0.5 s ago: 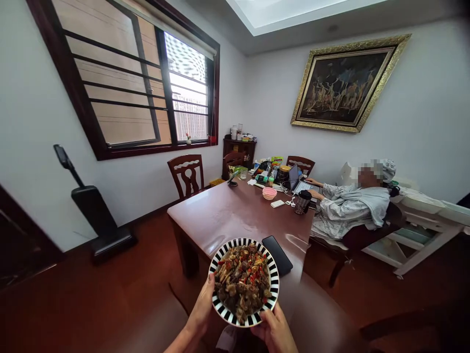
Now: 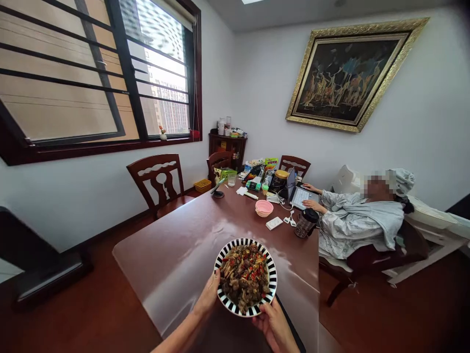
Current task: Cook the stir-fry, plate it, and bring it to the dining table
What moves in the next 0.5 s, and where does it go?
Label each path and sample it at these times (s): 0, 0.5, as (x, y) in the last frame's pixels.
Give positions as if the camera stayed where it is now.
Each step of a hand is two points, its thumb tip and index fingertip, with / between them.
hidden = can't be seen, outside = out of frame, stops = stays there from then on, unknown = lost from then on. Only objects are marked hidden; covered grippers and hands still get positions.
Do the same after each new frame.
black-and-white striped bowl of stir-fry: (245, 277) (252, 239)
left hand: (221, 270)/(229, 266) (237, 231)/(239, 232)
right hand: (257, 304)/(260, 294) (260, 253)/(262, 251)

